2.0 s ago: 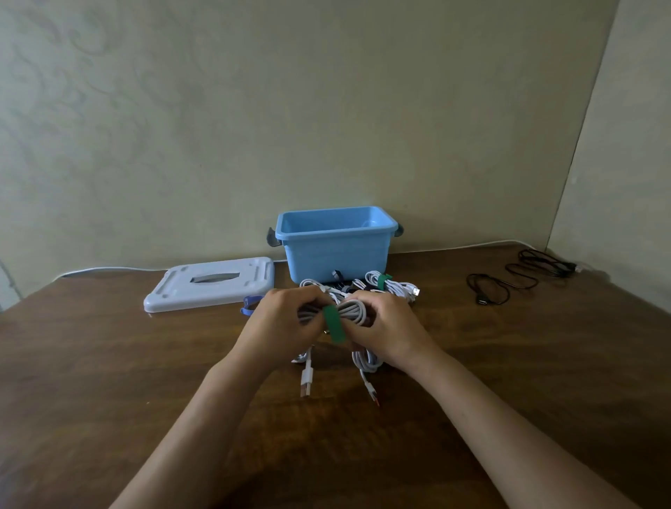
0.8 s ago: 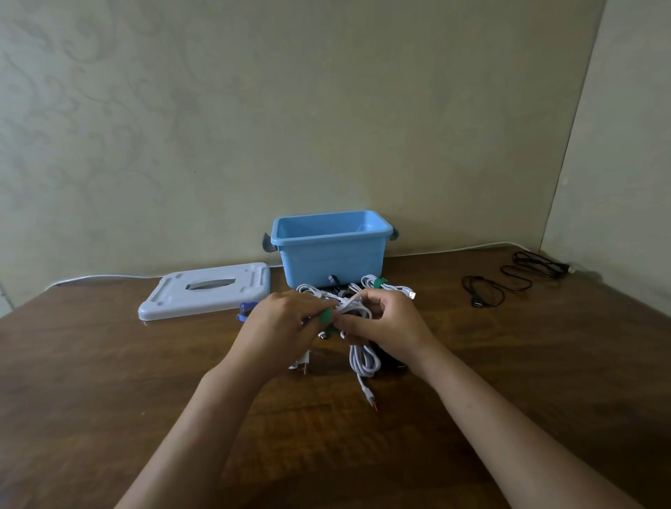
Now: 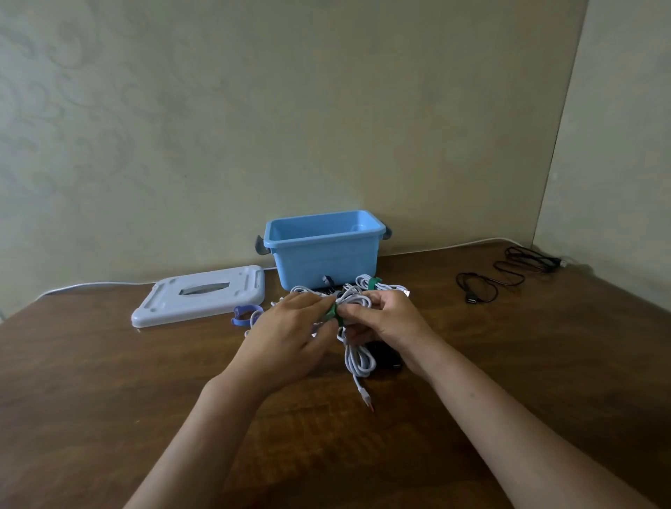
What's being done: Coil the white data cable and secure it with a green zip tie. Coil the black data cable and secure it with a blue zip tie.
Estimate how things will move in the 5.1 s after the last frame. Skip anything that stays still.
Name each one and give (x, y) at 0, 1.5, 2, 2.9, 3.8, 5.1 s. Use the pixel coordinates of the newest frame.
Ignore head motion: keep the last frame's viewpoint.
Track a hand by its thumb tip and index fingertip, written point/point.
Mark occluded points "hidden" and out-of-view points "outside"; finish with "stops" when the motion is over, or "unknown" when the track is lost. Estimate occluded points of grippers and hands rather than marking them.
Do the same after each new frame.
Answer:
coiled white cable with green tie: (338, 309) (334, 319) (322, 284) (339, 293) (409, 287) (437, 341)
left hand: (334, 316)/(343, 298) (340, 327)/(336, 322) (335, 297)/(329, 291) (344, 310)/(345, 308) (329, 321)/(334, 302) (333, 325)/(339, 308)
right hand: (338, 307)/(340, 308) (333, 304)/(338, 316) (332, 286)/(323, 283) (335, 305)/(335, 299) (397, 265)/(412, 288) (392, 282)/(407, 294)

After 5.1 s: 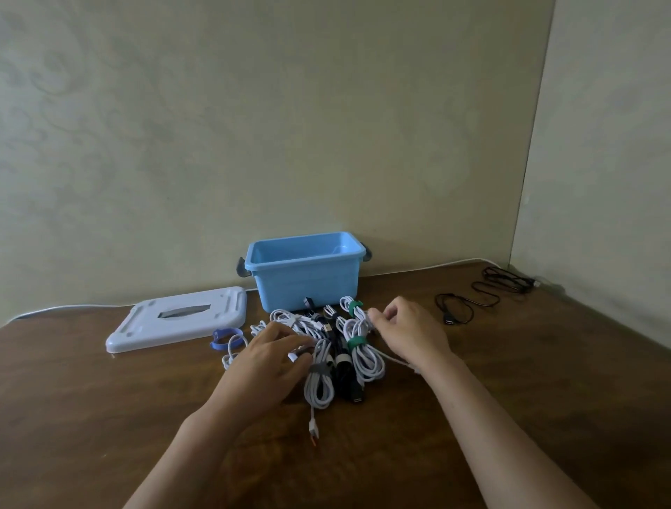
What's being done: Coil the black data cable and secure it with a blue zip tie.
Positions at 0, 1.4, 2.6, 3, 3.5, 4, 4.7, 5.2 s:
black data cable: (485, 292) (367, 320) (361, 327) (310, 332) (308, 307) (280, 336) (282, 356) (297, 319)
left hand: (310, 350)/(317, 332) (291, 312)/(303, 316) (258, 294)/(277, 330) (289, 313)/(306, 328) (281, 303)/(274, 340) (268, 292)/(268, 335) (271, 292)/(289, 332) (300, 313)/(288, 355)
right hand: (369, 305)/(384, 317) (291, 355)/(289, 316) (294, 355)/(305, 366) (329, 300)/(338, 327) (334, 298)/(342, 331) (287, 339)/(286, 352) (311, 342)/(320, 350) (325, 304)/(332, 325)

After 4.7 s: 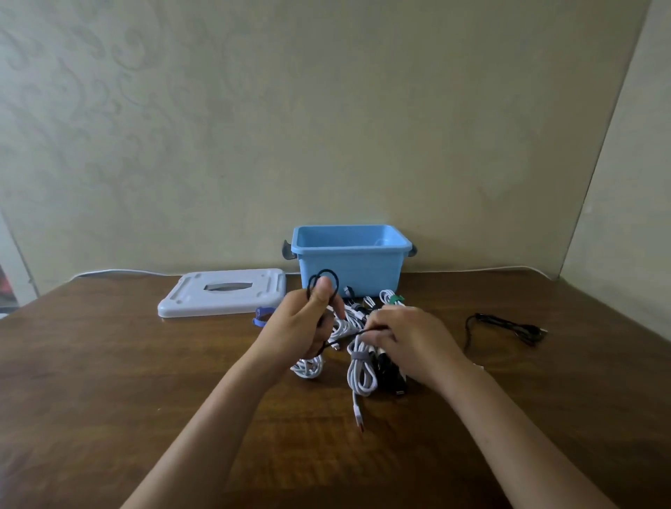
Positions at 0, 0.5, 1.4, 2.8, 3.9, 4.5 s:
black data cable: (337, 338) (352, 304) (352, 300) (347, 312) (342, 297) (336, 324)
left hand: (328, 275)/(341, 316) (352, 299)/(336, 339) (349, 288)/(359, 337) (361, 304)/(346, 345) (344, 294)/(341, 324) (335, 280)/(335, 330)
right hand: (358, 329)/(366, 339) (377, 293)/(381, 315) (341, 319)/(332, 323) (360, 307)/(363, 318) (356, 301)/(353, 314) (386, 284)/(380, 297)

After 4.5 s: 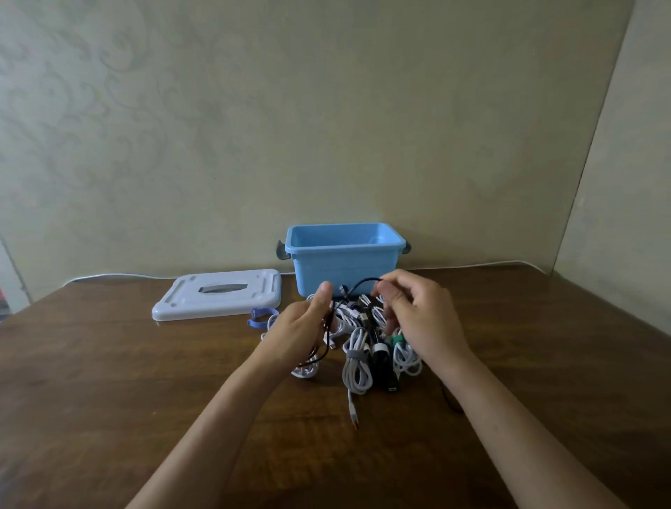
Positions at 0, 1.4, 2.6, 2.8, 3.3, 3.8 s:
black data cable: (330, 323) (327, 315) (306, 296) (309, 301) (332, 323) (322, 316)
left hand: (328, 279)/(330, 329) (334, 287)/(332, 327) (319, 270)/(315, 300) (323, 287)/(320, 312) (349, 314)/(331, 340) (337, 280)/(328, 323)
right hand: (379, 281)/(374, 294) (358, 296)/(352, 304) (366, 313)/(378, 333) (363, 307)/(376, 317) (363, 299)/(380, 308) (349, 298)/(345, 315)

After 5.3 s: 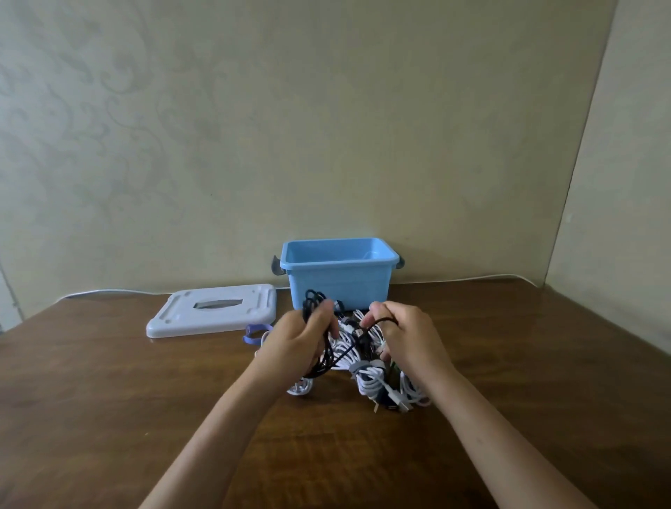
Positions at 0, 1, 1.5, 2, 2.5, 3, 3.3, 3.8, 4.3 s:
black data cable: (322, 331) (332, 325) (316, 322) (339, 336) (346, 338) (359, 339) (352, 336) (297, 333) (194, 332)
left hand: (327, 299)/(333, 339) (358, 313)/(352, 339) (334, 310)/(338, 334) (348, 338)/(350, 351) (354, 348)/(357, 330) (345, 319)/(341, 298) (363, 345)/(362, 343) (304, 339)/(307, 355) (199, 337)/(195, 358)
right hand: (374, 299)/(364, 327) (335, 335)/(327, 331) (336, 311)/(340, 288) (335, 312)/(342, 315) (354, 307)/(359, 329) (377, 301)/(376, 325) (360, 299)/(354, 321) (305, 306)/(300, 326) (252, 310)/(254, 312)

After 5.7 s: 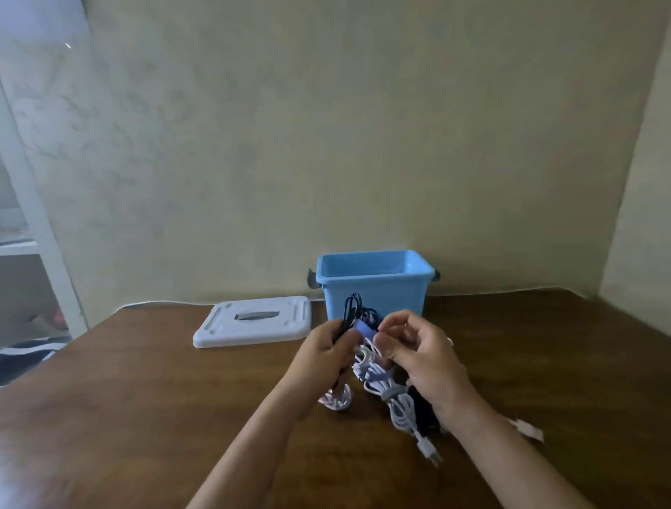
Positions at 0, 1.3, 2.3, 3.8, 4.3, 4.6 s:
black data cable: (350, 323) (393, 350) (392, 385) (397, 391) stops
blue cable tie: (365, 331) (380, 347) (382, 346) (389, 362) (386, 362) (381, 363)
left hand: (356, 331)/(354, 346) (385, 343)/(379, 364) (396, 370)/(391, 382) (385, 364)/(377, 391) (384, 364)/(376, 392) (380, 362)/(372, 390)
right hand: (369, 337)/(378, 333) (388, 361)/(382, 351) (378, 360)/(379, 357) (394, 348)/(375, 342) (394, 352)/(387, 346) (389, 353)/(381, 346)

